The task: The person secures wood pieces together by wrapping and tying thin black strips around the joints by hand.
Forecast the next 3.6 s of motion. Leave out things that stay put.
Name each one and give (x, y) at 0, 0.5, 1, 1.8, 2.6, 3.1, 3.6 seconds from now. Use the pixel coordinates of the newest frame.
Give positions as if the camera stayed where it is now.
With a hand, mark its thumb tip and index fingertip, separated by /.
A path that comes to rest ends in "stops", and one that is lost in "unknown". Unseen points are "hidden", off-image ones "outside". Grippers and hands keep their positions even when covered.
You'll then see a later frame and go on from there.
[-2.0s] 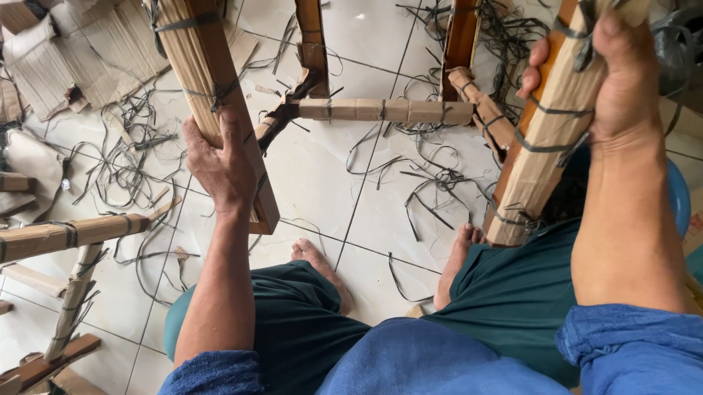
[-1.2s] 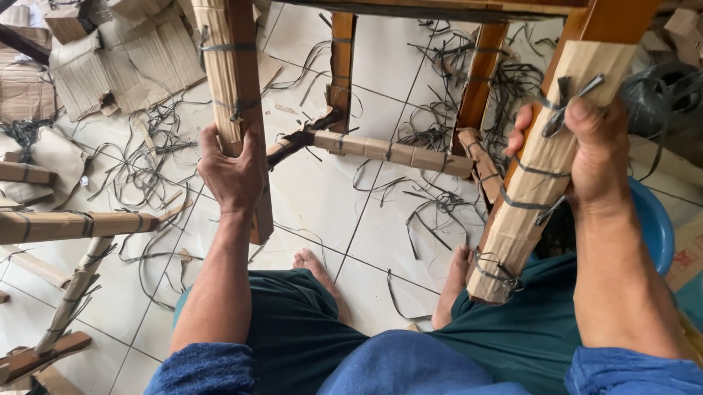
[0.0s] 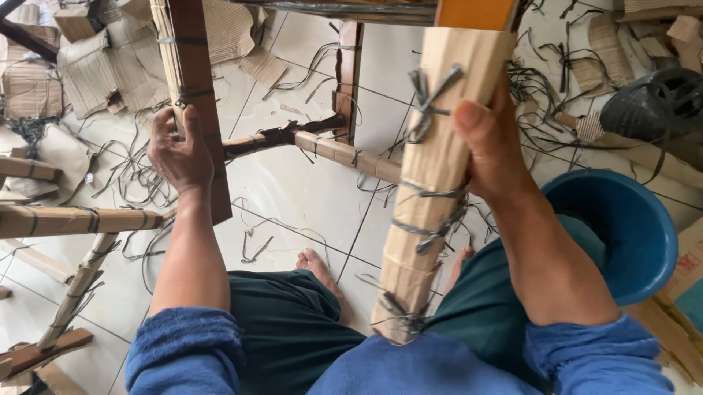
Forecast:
cardboard-wrapped wooden chair frame: (354, 157) (306, 156) (279, 173) (296, 157) (298, 160) stops
left hand: (187, 110)/(180, 115) (168, 103)/(154, 106) (209, 217)/(150, 192) (167, 184)/(140, 171) (190, 226)/(163, 226) (223, 246)/(174, 234) (386, 296)/(379, 256)
right hand: (454, 111)/(446, 43) (268, 108)/(290, 28) (153, 125)/(170, 21) (383, 69)/(394, 80) (403, 162)/(407, 156) (375, 254)/(371, 216) (423, 308)/(424, 307)

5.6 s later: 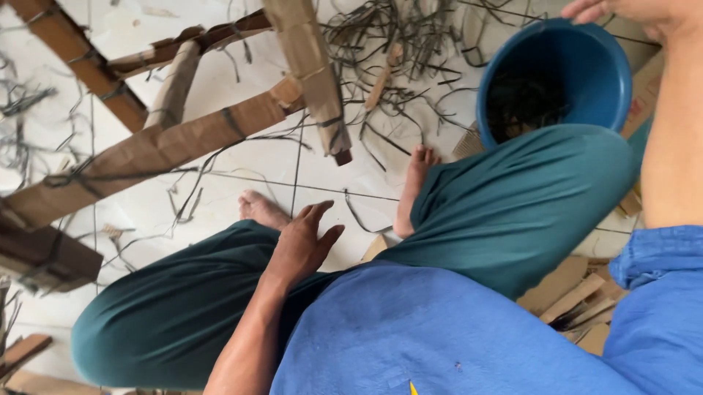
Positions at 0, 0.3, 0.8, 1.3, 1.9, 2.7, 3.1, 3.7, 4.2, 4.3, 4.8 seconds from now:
thin black tying strip: hidden hidden hidden hidden (541, 122) (590, 83) (664, 66) (659, 79) (658, 33) (582, 59) (463, 84)
left hand: (341, 227)/(331, 201) (344, 226)/(336, 202) (349, 213)/(340, 192) (370, 215)/(365, 188) (353, 222)/(344, 201) (373, 215)/(366, 193) (450, 152)/(464, 145) (676, 80)/(638, 89) (651, 40)/(606, 63) (589, 66)/(558, 85) (455, 85)/(442, 93)
right hand: outside (548, 84)/(545, 84) (517, 64)/(521, 60) outside/(633, 4) (548, 132)/(543, 114) (593, 92)/(586, 90) (663, 73)/(648, 79) (689, 107)/(666, 106) (610, 105)/(622, 87) (634, 96)/(652, 69) (483, 60)/(473, 84)

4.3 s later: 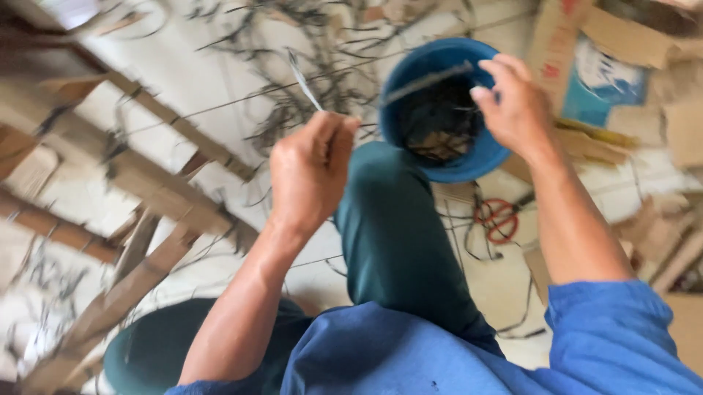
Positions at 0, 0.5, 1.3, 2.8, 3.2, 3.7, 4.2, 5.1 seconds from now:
thin black tying strip: (346, 121) (269, 176) (150, 169) (185, 197) (179, 190) (173, 192) (199, 179) (175, 187)
left hand: (351, 124)/(345, 143) (259, 181)/(259, 188) (135, 175)/(165, 164) (201, 194)/(196, 181) (183, 194)/(189, 183) (167, 192)/(176, 189) (180, 192)/(181, 187) (168, 191)/(176, 188)
right hand: (480, 92)/(483, 65) (270, 157)/(283, 170) (199, 161)/(208, 168) (175, 209)/(187, 211) (176, 186)/(182, 186) (159, 198)/(150, 159) (212, 164)/(233, 164) (184, 196)/(167, 174)

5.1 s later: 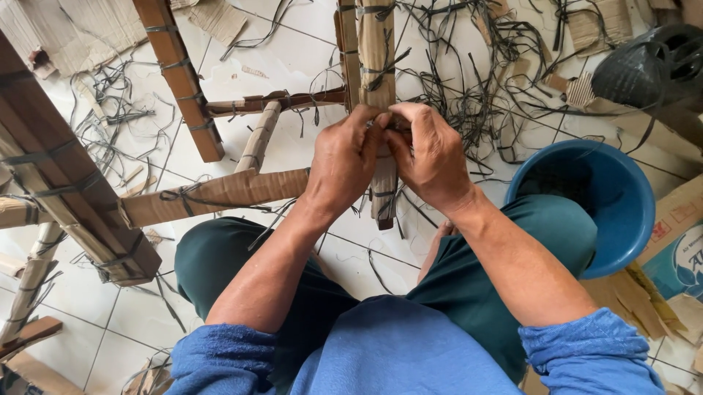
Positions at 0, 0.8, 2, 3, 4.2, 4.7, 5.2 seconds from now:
thin black tying strip: (387, 121) (385, 120) (379, 133) (389, 127) (402, 126) (409, 129) (412, 120)
left hand: (383, 120)/(387, 122) (377, 113)/(371, 87) (374, 136)/(370, 137) (361, 110)/(372, 128) (395, 131)/(396, 125) (405, 132)/(409, 124) (404, 120)/(408, 120)
right hand: (384, 132)/(392, 106) (382, 133)/(379, 140) (384, 122)/(389, 132) (414, 120)/(408, 145) (415, 125)/(413, 152) (413, 122)/(414, 133) (428, 110)/(433, 141)

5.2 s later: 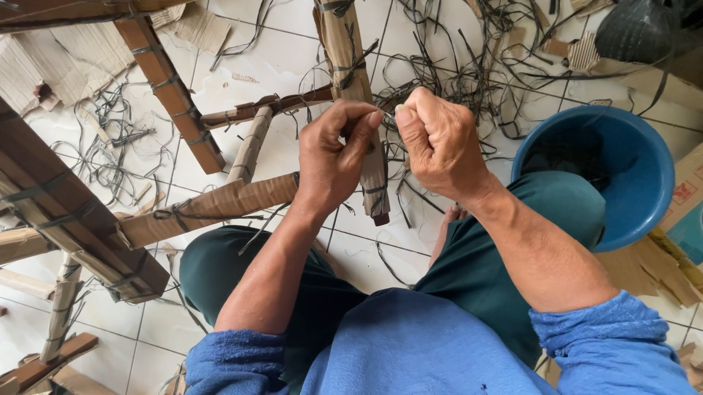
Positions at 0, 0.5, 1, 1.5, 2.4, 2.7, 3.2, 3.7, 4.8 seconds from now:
thin black tying strip: (388, 114) (391, 116) (393, 117) (384, 113) (371, 117) (368, 115) (365, 120) (363, 122) (374, 117)
left hand: (379, 115)/(383, 115) (377, 117)/(383, 117) (380, 117)/(385, 116) (378, 116)/(378, 115) (366, 119)/(372, 116) (360, 114)/(369, 119) (359, 127)/(368, 123) (356, 124)/(365, 119) (365, 119)/(368, 115)
right hand: (401, 102)/(412, 133) (409, 96)/(410, 119) (415, 95)/(417, 125) (393, 107)/(385, 130) (374, 123)/(365, 121) (377, 121)/(367, 118) (374, 124)/(368, 124) (373, 119)/(376, 125) (381, 106)/(377, 115)

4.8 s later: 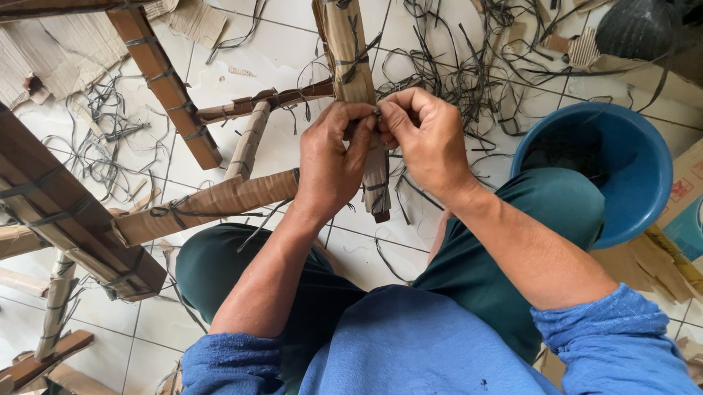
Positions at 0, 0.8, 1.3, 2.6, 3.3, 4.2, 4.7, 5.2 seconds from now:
right hand: (384, 101)/(380, 110) (384, 108)/(371, 105) (380, 108)/(370, 102) (376, 104)/(368, 98) (376, 104)/(373, 105) (388, 101)/(383, 99) (394, 98)/(395, 121) (420, 85)/(409, 114)

